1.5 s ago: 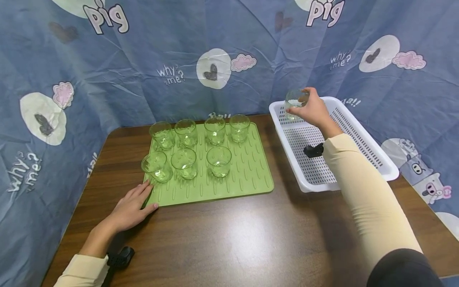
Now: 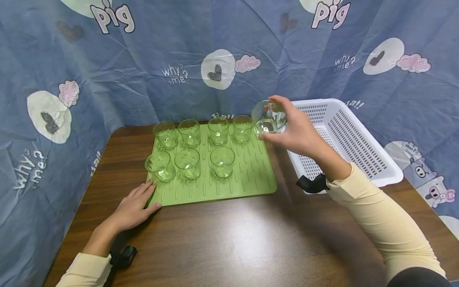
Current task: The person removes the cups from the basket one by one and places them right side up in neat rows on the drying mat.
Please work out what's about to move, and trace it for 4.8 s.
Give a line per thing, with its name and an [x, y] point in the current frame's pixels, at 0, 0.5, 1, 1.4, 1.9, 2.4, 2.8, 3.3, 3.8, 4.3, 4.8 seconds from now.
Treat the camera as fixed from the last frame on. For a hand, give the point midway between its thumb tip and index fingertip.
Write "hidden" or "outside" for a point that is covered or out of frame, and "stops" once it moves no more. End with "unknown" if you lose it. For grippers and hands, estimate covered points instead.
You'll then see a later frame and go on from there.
clear glass cup: [268, 119] [264, 131] [251, 149] [251, 158] [250, 163] [251, 164] [250, 161] [250, 160] stops
right hand: [258, 119] [253, 129] [242, 146] [243, 153] [241, 159] [241, 160] [242, 156] [241, 155] [245, 155] [247, 155] unknown

